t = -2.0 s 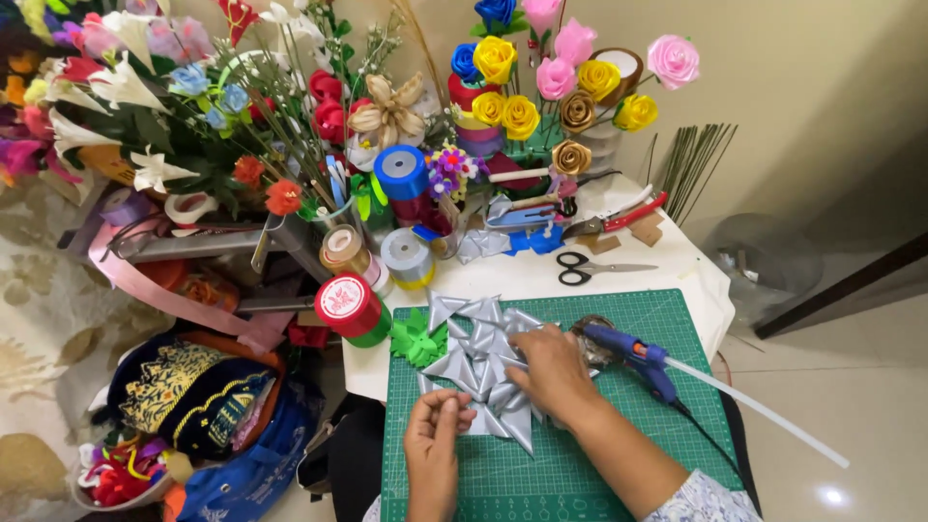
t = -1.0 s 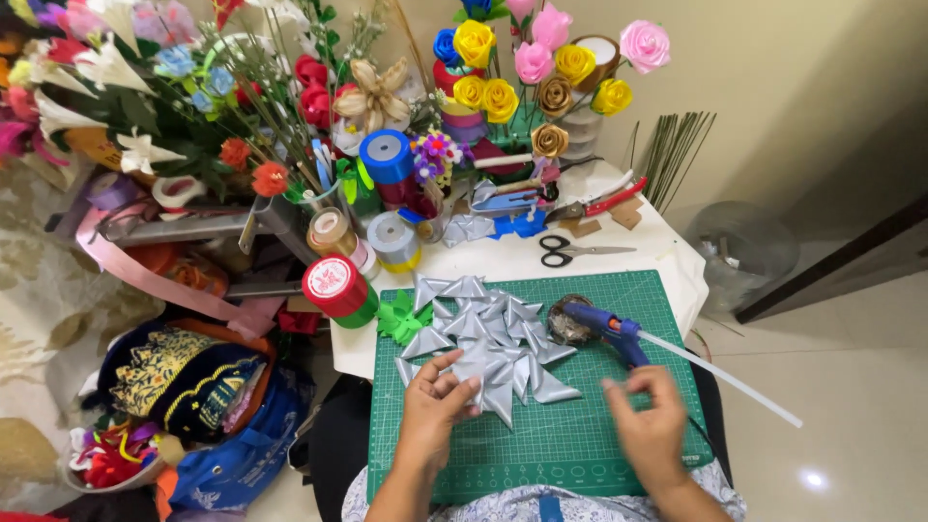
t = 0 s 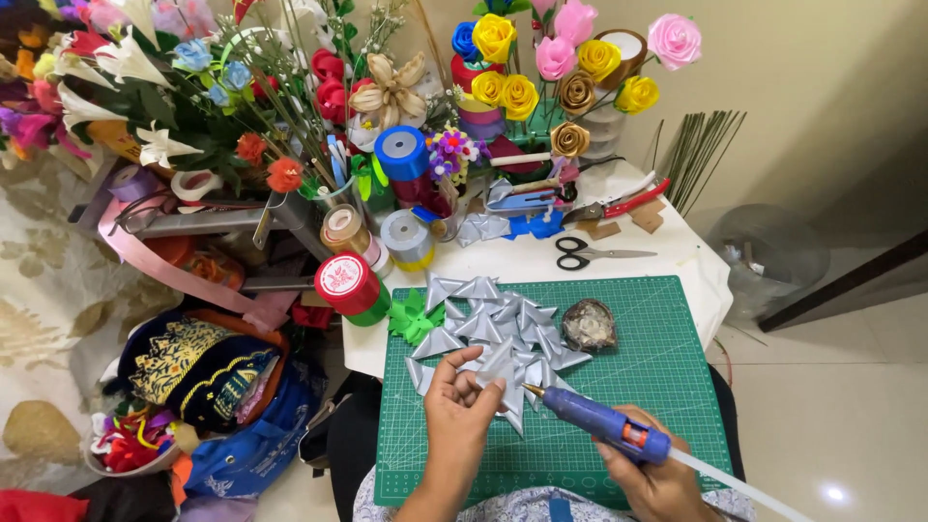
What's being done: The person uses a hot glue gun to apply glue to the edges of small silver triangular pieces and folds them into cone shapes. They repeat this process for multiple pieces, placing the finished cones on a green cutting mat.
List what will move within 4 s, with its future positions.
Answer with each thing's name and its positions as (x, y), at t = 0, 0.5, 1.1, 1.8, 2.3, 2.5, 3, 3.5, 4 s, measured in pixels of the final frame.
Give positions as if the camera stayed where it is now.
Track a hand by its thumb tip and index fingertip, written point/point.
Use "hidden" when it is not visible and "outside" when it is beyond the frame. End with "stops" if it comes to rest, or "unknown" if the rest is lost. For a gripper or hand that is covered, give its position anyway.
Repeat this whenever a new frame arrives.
blue hot glue gun: (606, 423) (600, 422) (600, 422) (599, 421) (596, 421) (605, 416) (606, 413) (606, 413) (631, 343)
silver folded ribbon piece: (497, 367) (501, 368) (503, 370) (506, 370) (505, 368) (505, 369) (513, 378) stops
left hand: (500, 379)/(483, 353) (504, 382)/(486, 353) (506, 384)/(488, 355) (509, 384)/(489, 356) (509, 384)/(489, 357) (508, 386)/(490, 356) (516, 392)/(514, 369) (517, 391)/(516, 370) (512, 390)/(508, 369)
right hand: (600, 444)/(599, 420) (597, 443)/(597, 425) (598, 444)/(601, 425) (595, 440)/(600, 433) (594, 439)/(599, 436) (603, 436)/(605, 428) (601, 434)/(603, 424) (601, 432)/(607, 428) (623, 365)/(629, 360)

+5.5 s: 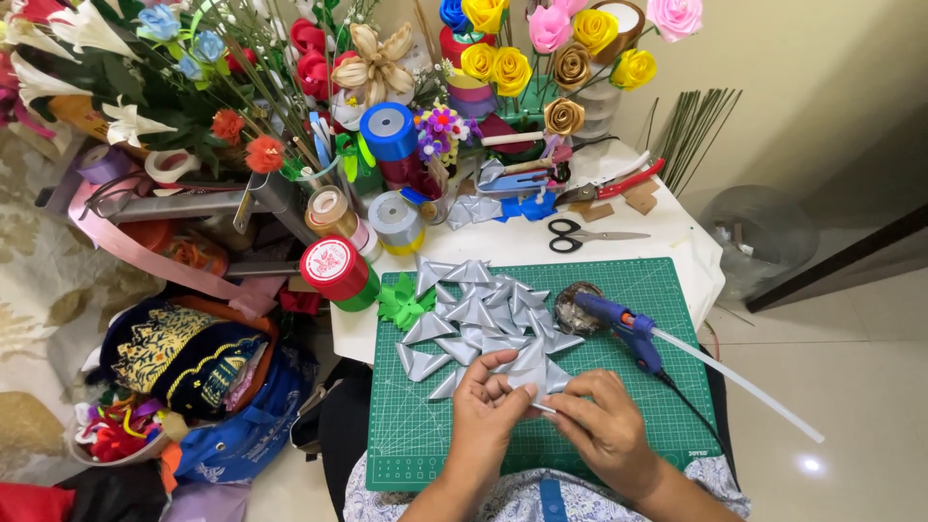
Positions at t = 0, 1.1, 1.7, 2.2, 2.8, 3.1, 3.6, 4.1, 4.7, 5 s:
silver folded ribbon piece: (528, 374) (538, 385) (537, 391) (548, 408) (552, 418) (549, 428) (543, 422) (542, 420) (535, 407) (541, 411)
left hand: (531, 385)/(516, 358) (545, 399)/(521, 353) (540, 410)/(520, 356) (553, 429)/(535, 358) (554, 423)/(522, 347) (553, 409)/(521, 345) (545, 396)/(509, 341) (540, 391)/(502, 339) (534, 384)/(491, 336) (546, 389)/(500, 336)
right hand: (551, 412)/(548, 399) (549, 399)/(553, 403) (547, 405)/(551, 413) (568, 386)/(568, 389) (566, 393)/(564, 397) (563, 400)/(562, 403) (559, 405)/(556, 395) (558, 409)/(550, 395) (566, 401)/(550, 390) (550, 400)/(554, 411)

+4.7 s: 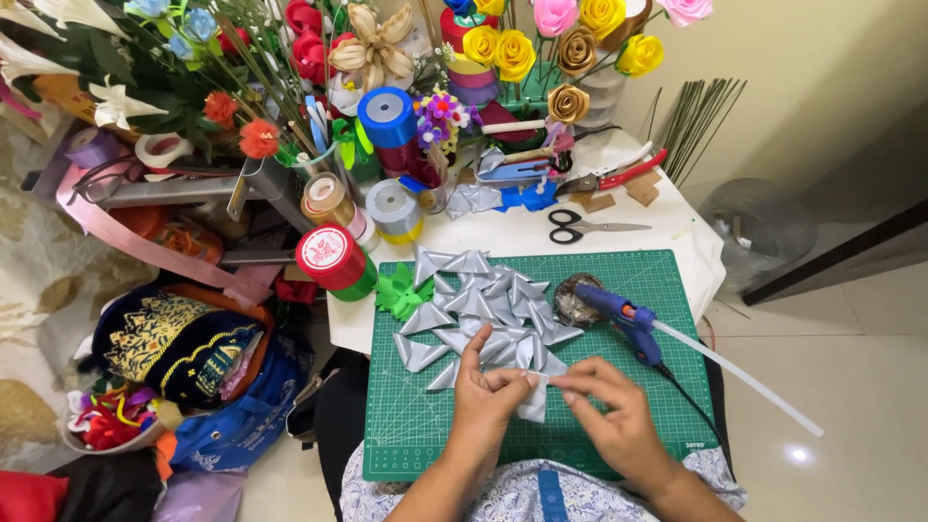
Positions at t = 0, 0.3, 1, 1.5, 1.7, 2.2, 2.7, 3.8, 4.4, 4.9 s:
silver folded ribbon piece: (534, 399) (539, 402) (540, 382) (540, 373) (541, 370) (534, 367) (523, 356) (513, 199) stops
silver folded ribbon piece: hidden hidden hidden hidden hidden hidden hidden (474, 260) (521, 334) (534, 362)
left hand: (533, 375)/(490, 327) (545, 381)/(499, 327) (552, 394)/(515, 334) (548, 390)/(499, 333) (548, 386)/(495, 327) (543, 373)/(496, 314) (519, 362)/(475, 306) (438, 350)/(455, 366) (528, 344)/(515, 298) (547, 373)/(537, 327)
right hand: (564, 393)/(549, 382) (548, 392)/(552, 402) (559, 383)/(559, 388) (559, 376)/(557, 380) (558, 376)/(555, 377) (555, 374)/(550, 369) (540, 375)/(541, 347) (484, 260)/(485, 234) (531, 354)/(538, 319) (548, 383)/(555, 391)

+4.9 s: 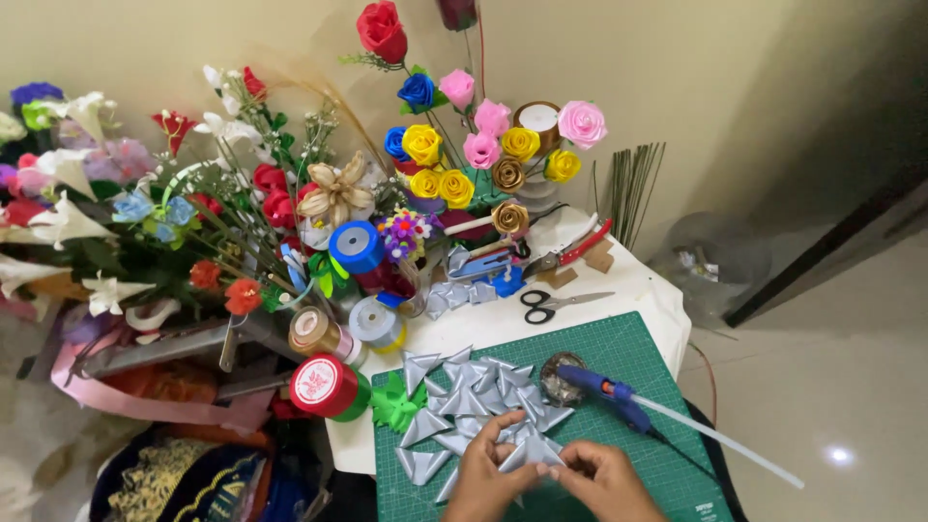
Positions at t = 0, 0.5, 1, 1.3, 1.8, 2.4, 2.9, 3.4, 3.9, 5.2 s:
blue hot glue gun: (599, 384) (599, 384) (599, 384) (599, 384) (602, 386) (619, 452) (607, 446) (609, 445) (604, 446) (599, 458)
silver folded ribbon piece: (532, 452) (543, 462) (554, 471) (558, 476) (512, 456) (514, 423) (515, 416) (515, 416) (514, 420) (505, 420)

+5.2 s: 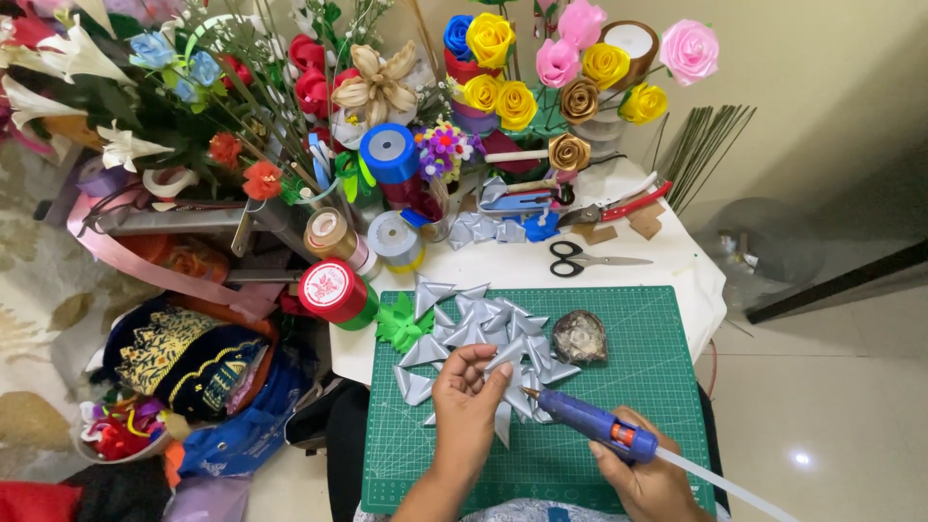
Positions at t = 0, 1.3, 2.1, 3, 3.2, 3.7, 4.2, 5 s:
blue hot glue gun: (599, 426) (611, 352) stops
silver folded ribbon piece: (509, 367) (499, 367) (525, 389) (535, 385) (537, 385) (543, 394) (554, 383) (547, 397)
left hand: (509, 367)/(496, 352) (498, 363)/(486, 348) (529, 400)/(505, 357) (540, 403)/(503, 350) (541, 404)/(504, 349) (535, 416)/(519, 353) (548, 414)/(497, 341) (536, 419)/(512, 351)
right hand: (592, 441)/(598, 440) (657, 437)/(679, 433) (544, 430)/(542, 413) (550, 408)/(556, 415) (550, 406)/(563, 414) (544, 416)/(548, 415) (551, 404)/(561, 408) (568, 390)/(569, 360)

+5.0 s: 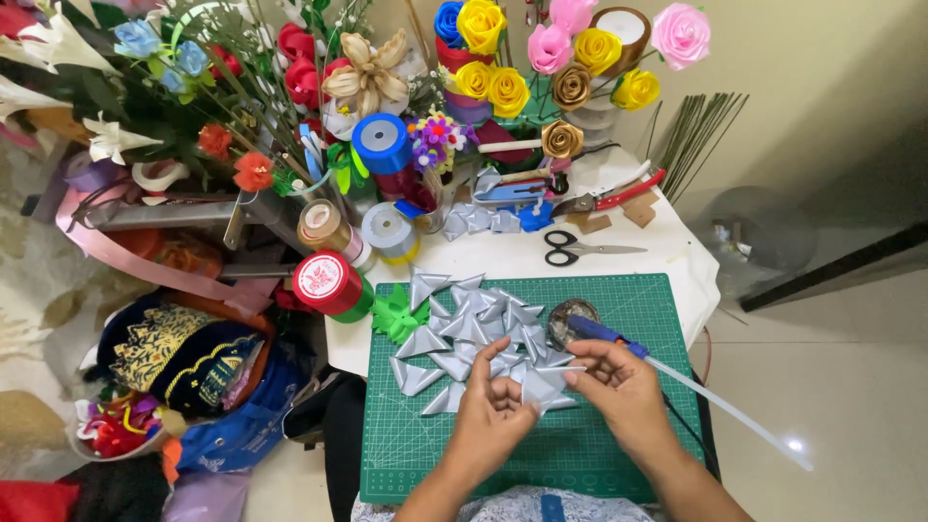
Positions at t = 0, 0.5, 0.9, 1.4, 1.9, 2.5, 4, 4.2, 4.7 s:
silver folded ribbon piece: (545, 384) (543, 411) (538, 414) (536, 412) (537, 405) (533, 378) (460, 212) stops
left hand: (535, 406)/(510, 339) (543, 389)/(515, 331) (536, 385)/(502, 332) (528, 383)/(497, 334) (543, 399)/(497, 328) (544, 389)/(508, 333) (476, 227)/(492, 215) (498, 238)/(496, 238) (521, 387)/(513, 395)
right hand: (566, 378)/(567, 348) (556, 390)/(562, 355) (553, 398)/(555, 370) (560, 402)/(546, 382) (567, 385)/(566, 344) (556, 377)/(567, 346) (584, 407)/(584, 429) (577, 418)/(577, 418) (551, 415)/(558, 402)

